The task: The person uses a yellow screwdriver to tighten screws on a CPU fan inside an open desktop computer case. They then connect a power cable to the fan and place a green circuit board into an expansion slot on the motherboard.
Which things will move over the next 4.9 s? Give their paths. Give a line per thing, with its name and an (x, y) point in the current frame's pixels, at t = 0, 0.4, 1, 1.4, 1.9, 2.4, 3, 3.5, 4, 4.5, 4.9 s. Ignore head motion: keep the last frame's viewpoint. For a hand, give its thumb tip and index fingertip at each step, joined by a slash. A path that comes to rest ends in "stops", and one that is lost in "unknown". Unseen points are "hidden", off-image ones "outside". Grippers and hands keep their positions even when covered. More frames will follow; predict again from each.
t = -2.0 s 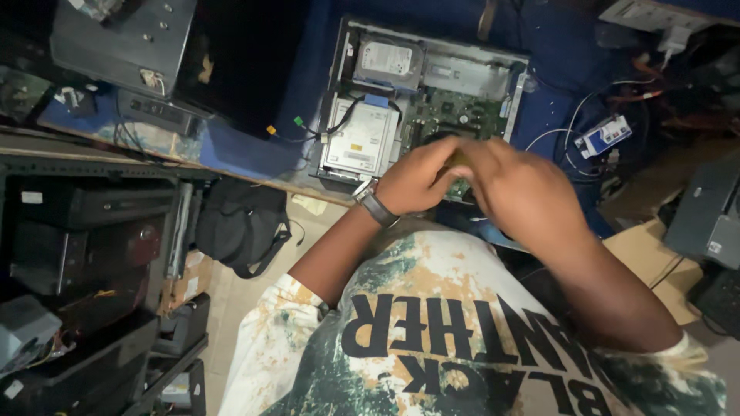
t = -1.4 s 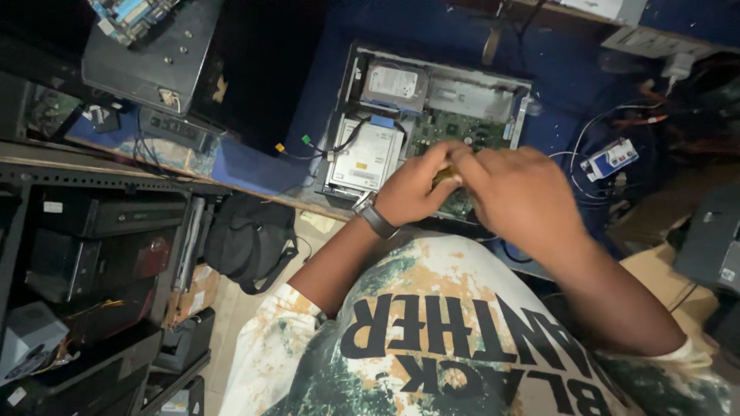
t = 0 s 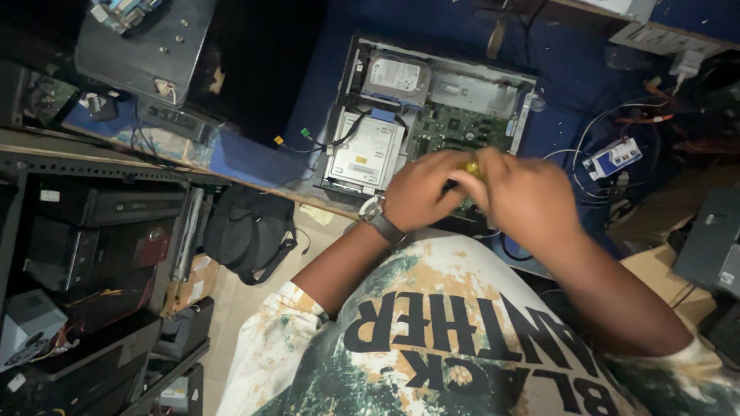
yellow screwdriver: (468, 168) (449, 163) (464, 162) (456, 161) (457, 166) (448, 167) (446, 167) (445, 170) (454, 165) (469, 121) (476, 103)
left hand: (462, 189)/(467, 161) (453, 170)/(460, 138) (455, 176)/(461, 149) (451, 179)/(464, 141) (454, 175)/(465, 154) (450, 186)/(452, 152) (449, 178)/(446, 174) (440, 181)/(451, 170) (447, 180)/(450, 162) (455, 135)/(462, 118) (462, 123)/(469, 103)
right hand: (460, 183)/(488, 167) (465, 190)/(462, 145) (451, 169)/(477, 158) (458, 170)/(466, 147) (477, 181)/(466, 152) (445, 179)/(453, 157) (474, 189)/(454, 147) (447, 178)/(460, 167) (438, 178)/(457, 162) (450, 129)/(470, 108) (456, 107)/(474, 91)

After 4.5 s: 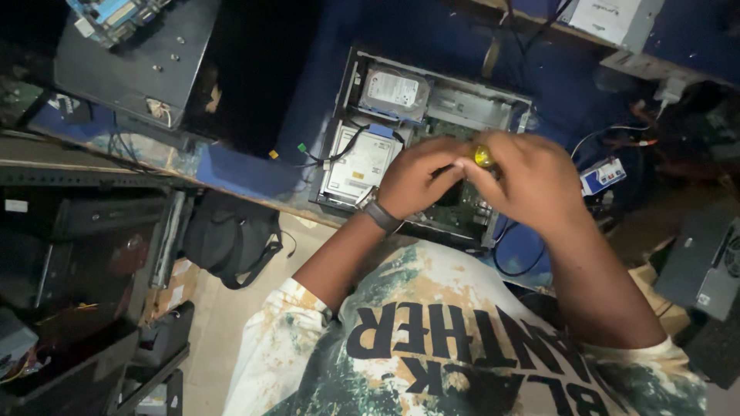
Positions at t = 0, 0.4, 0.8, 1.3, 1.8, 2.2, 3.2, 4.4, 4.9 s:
yellow screwdriver: (480, 156) (485, 137) (488, 135) (468, 136) (458, 145) (455, 150) (461, 141) (461, 154) (455, 153)
left hand: (464, 168)/(471, 151) (469, 154)/(477, 134) (473, 152)/(481, 131) (466, 149)/(475, 131) (463, 153)/(472, 120) (465, 158)/(472, 124) (462, 155)/(472, 126) (471, 169)/(475, 148) (467, 162)/(473, 141)
right hand: (462, 165)/(482, 146) (467, 142)/(485, 126) (470, 141)/(490, 126) (480, 144)/(478, 124) (465, 150)/(481, 131) (470, 164)/(463, 140) (470, 157)/(471, 131) (461, 148)/(485, 146) (455, 162)/(471, 144)

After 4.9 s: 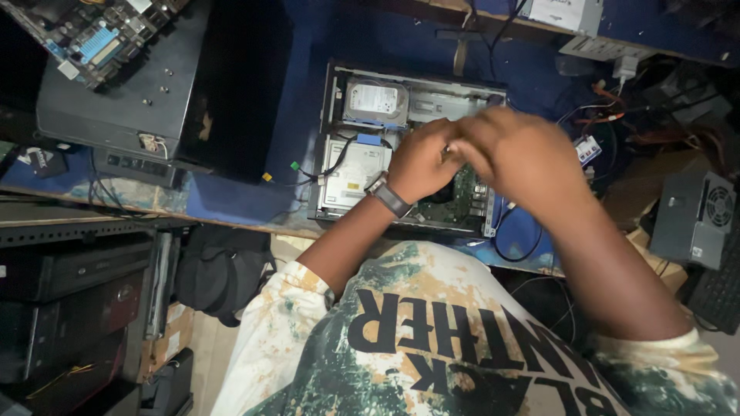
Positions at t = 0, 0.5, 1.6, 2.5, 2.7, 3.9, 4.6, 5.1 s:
yellow screwdriver: (453, 146) (461, 138) (463, 145) (465, 145) (478, 134) (474, 136) (490, 128) (476, 140)
left hand: (464, 154)/(467, 134) (460, 151)/(465, 120) (466, 157)/(474, 133) (463, 154)/(464, 134) (462, 154)/(464, 118) (472, 147)/(470, 128) stops
right hand: (459, 152)/(471, 133) (470, 156)/(471, 123) (465, 137)/(497, 138) (460, 132)/(496, 144) (488, 167)/(477, 132) (463, 122)/(504, 135) (469, 126)/(513, 135) (499, 154)/(485, 122)

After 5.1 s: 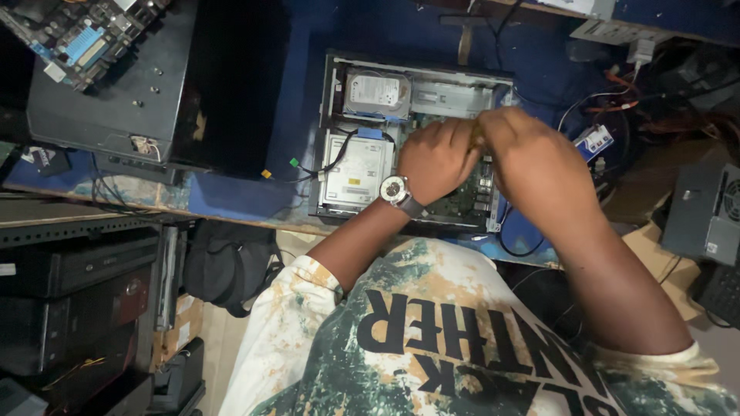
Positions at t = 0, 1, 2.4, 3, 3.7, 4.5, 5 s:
yellow screwdriver: (478, 136) (490, 148) (556, 172) (524, 183) (514, 172) (514, 181) (514, 181)
left hand: (477, 149)/(468, 126) (464, 161)/(457, 151) (474, 233)/(474, 216) (463, 225)/(466, 216) (426, 218)/(427, 182) stops
right hand: (501, 152)/(486, 119) (471, 159)/(485, 138) (588, 221)/(582, 216) (521, 220)/(533, 211) (504, 197)/(508, 185) (446, 193)/(454, 190) (442, 205)/(451, 176)

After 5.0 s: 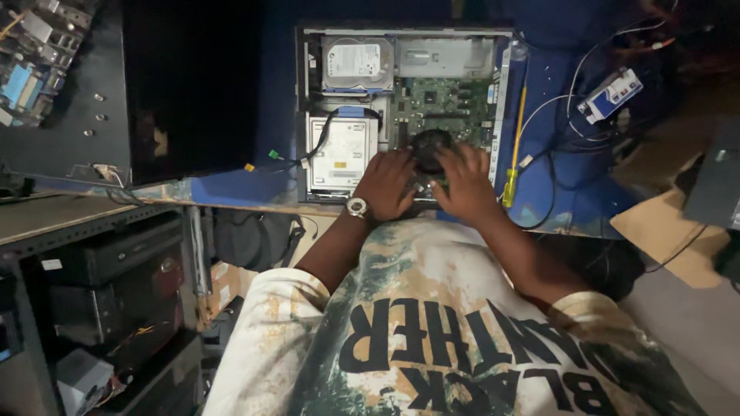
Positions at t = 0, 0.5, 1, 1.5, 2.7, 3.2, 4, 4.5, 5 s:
right hand: (432, 184)/(440, 152) (427, 184)/(435, 146) (431, 191)/(439, 172) (432, 175)/(444, 144) (439, 167)/(443, 155) (434, 167)/(434, 146) (438, 163)/(439, 146) (436, 163)/(443, 161) (440, 162)/(440, 152)

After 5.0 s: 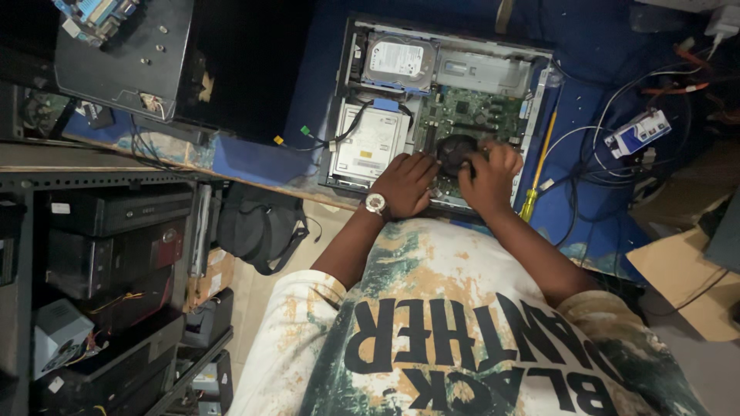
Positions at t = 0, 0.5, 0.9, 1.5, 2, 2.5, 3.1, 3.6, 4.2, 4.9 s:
left hand: (429, 193)/(435, 163) (428, 194)/(436, 162) (427, 194)/(436, 163) (429, 184)/(432, 140) (425, 183)/(434, 147) (424, 184)/(433, 151) stops
right hand: (464, 167)/(466, 158) (459, 168)/(461, 159) (466, 162)/(472, 161) (498, 181)/(504, 164) (497, 180)/(505, 158) (496, 181)/(503, 160) (497, 181)/(503, 162) (495, 179)/(498, 170) (495, 180)/(496, 177) (496, 181)/(497, 177)

